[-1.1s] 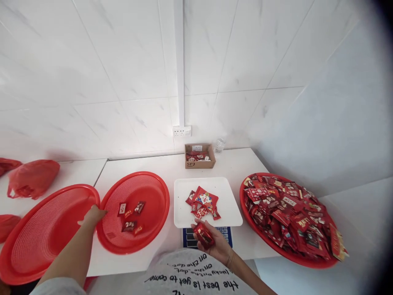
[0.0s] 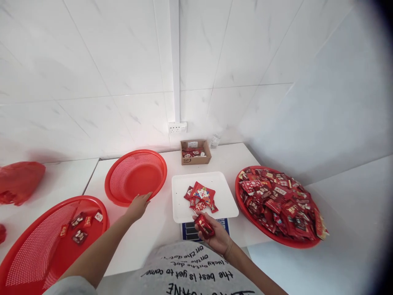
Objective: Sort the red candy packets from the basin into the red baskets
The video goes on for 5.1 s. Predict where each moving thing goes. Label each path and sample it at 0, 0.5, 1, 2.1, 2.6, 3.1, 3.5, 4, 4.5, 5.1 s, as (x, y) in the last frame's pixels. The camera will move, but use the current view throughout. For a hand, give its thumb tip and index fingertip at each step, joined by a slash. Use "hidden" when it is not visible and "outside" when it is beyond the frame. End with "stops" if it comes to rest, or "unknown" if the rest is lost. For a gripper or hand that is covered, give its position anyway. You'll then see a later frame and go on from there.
red candy packet with yellow label: (204, 226) (219, 208) (215, 205) (215, 209) (215, 208) (214, 208) (215, 205) (209, 209) (208, 207) (208, 205)
left hand: (149, 200)/(153, 194) (188, 200)/(187, 194) (195, 201)/(191, 186) (183, 194)/(187, 186) (193, 199)/(191, 191) (190, 206)/(189, 196) (190, 206)/(191, 199) (194, 210)/(196, 200) (196, 211)/(197, 201) (197, 215)/(199, 201)
right hand: (203, 213)/(198, 212) (213, 207)/(214, 206) (212, 207)/(214, 202) (215, 211)/(215, 209) (214, 211)/(215, 209) (212, 209)/(214, 207) (215, 205)/(215, 204) (206, 210)/(208, 207) (205, 211)/(205, 208) (200, 204)/(204, 210)

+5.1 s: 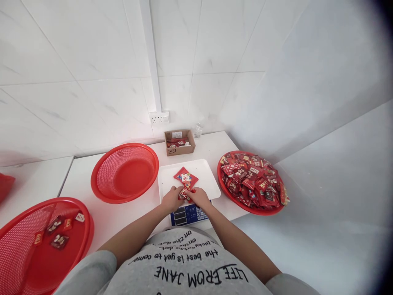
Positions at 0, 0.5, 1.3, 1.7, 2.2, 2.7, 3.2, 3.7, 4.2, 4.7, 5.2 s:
large red snack packet with colorful print: (186, 178) (186, 178) (186, 178) (186, 178) (186, 178) (186, 178) (186, 178) (186, 178) (186, 178) (189, 177) (179, 186)
bunch of small red candy packets: (185, 194) (186, 195) (183, 195) (182, 195) (182, 195) (177, 195) (164, 190) (132, 181) (129, 178) (127, 174) (127, 174)
red candy packet with yellow label: (193, 191) (198, 189) (198, 204) (198, 205) (198, 206) (191, 196) (191, 197) (199, 192) (198, 195) (196, 199) (195, 202)
left hand: (183, 201)/(184, 189) (183, 201)/(184, 190) (181, 190)/(184, 190) (182, 192)/(182, 188) (178, 189)/(181, 189) (176, 187)/(181, 188) (164, 182)/(167, 181) (128, 173)/(131, 174) (125, 173)/(129, 172) (127, 173)/(129, 173) (174, 187)/(177, 192)
right hand: (186, 191)/(190, 196) (190, 190)/(193, 189) (187, 190)/(190, 187) (187, 191)/(189, 189) (187, 192)/(190, 191) (183, 197)/(186, 197) (184, 200)/(185, 197) (195, 193)/(193, 188) (195, 196)/(191, 188) (195, 195)/(192, 187) (190, 202)/(186, 188)

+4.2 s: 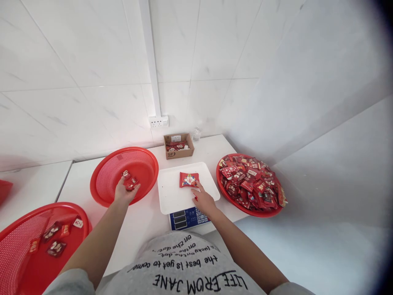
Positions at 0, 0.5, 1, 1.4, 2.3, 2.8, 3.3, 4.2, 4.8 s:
large red snack packet with colorful print: (189, 179) (189, 179) (180, 188) (170, 193) (134, 184) stops
red candy packet with yellow label: (197, 198) (196, 201) (195, 205) (191, 210) (197, 211) (183, 203) (176, 194) (177, 187) (177, 187)
small orange-red candy packet: hidden hidden hidden hidden hidden hidden (192, 192) (188, 184) (188, 184)
left hand: (125, 177)/(129, 176) (127, 177)/(129, 177) (173, 191)/(177, 195) (168, 194)/(168, 194) (131, 186)/(133, 185) (177, 200)/(178, 202) (179, 198)/(177, 194) (172, 207)/(172, 205) (173, 206)/(172, 205)
right hand: (195, 199)/(190, 191) (194, 198)/(192, 190) (190, 205)/(185, 191) (186, 211)/(181, 199) (191, 196)/(191, 194) (185, 191)/(183, 190) (187, 191)/(189, 185) (241, 185)/(250, 177) (246, 185)/(248, 178)

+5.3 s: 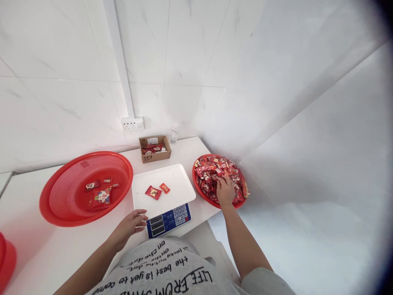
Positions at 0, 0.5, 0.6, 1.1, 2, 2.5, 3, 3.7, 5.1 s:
red plastic basket: (5, 261) (5, 261) (5, 261) (5, 261) (5, 261) (5, 261) (5, 261) (5, 261) outside
red candy packet with yellow label: (154, 193) (154, 193) (154, 193) (154, 193) (176, 190) (174, 182) stops
handful of red candy packets: (221, 179) (223, 179) (224, 178) (171, 193) (163, 196) stops
left hand: (147, 214)/(147, 213) (147, 213)/(147, 212) (146, 213)/(147, 212) (149, 214)/(149, 211) (163, 208)/(163, 193) (163, 207)/(164, 190) (146, 206)/(147, 200) (142, 209)/(144, 205) (43, 231)/outside
right hand: (220, 181)/(217, 178) (226, 178)/(223, 175) (228, 177)/(225, 174) (176, 191)/(172, 190) (177, 190)/(173, 184) (175, 193)/(172, 184) (207, 180)/(207, 176) (211, 177)/(209, 172) (173, 194)/(173, 188)

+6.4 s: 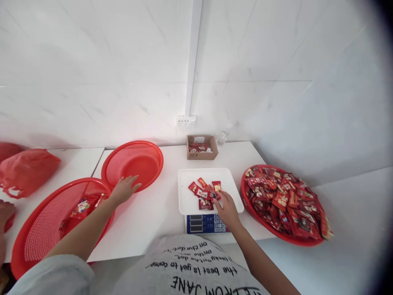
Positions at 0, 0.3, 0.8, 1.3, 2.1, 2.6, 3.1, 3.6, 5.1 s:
red plastic basket: (133, 166) (142, 168) (158, 167) stops
red candy packet with yellow label: (217, 187) (217, 187) (217, 187) (217, 187) (217, 187) (217, 187) (217, 179) (200, 186) (147, 178)
handful of red candy packets: (204, 194) (204, 194) (204, 194) (210, 195) (213, 192) (201, 197) (165, 179) (162, 169) (162, 169)
red snack packet with gold edges: hidden hidden hidden hidden hidden hidden hidden (329, 229) (329, 218)
left hand: (133, 185)/(137, 178) (151, 192)/(155, 185) (171, 200)/(176, 192) (202, 196)/(205, 191) (179, 179)/(177, 174) (200, 187)/(207, 196) (161, 174)/(167, 175) (166, 194)/(164, 187) (183, 181)/(180, 171)
right hand: (214, 198)/(215, 191) (211, 196)/(215, 187) (202, 204)/(205, 186) (211, 201)/(214, 188) (214, 195)/(213, 190) (206, 195)/(204, 192) (210, 181)/(214, 174) (200, 187)/(197, 185) (320, 219)/(326, 215)

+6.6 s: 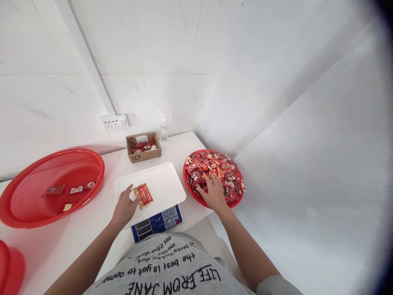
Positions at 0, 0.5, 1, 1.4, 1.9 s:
handful of red candy packets: hidden (193, 169) (192, 166) (156, 190) (154, 191)
left hand: (139, 195)/(133, 186) (138, 199)/(137, 192) (136, 201)/(137, 195) (151, 208)/(150, 193) (153, 207)/(155, 192)
right hand: (198, 186)/(202, 174) (185, 174)/(187, 167) (186, 165)/(188, 167) (161, 177)/(161, 172) (192, 168)/(196, 161)

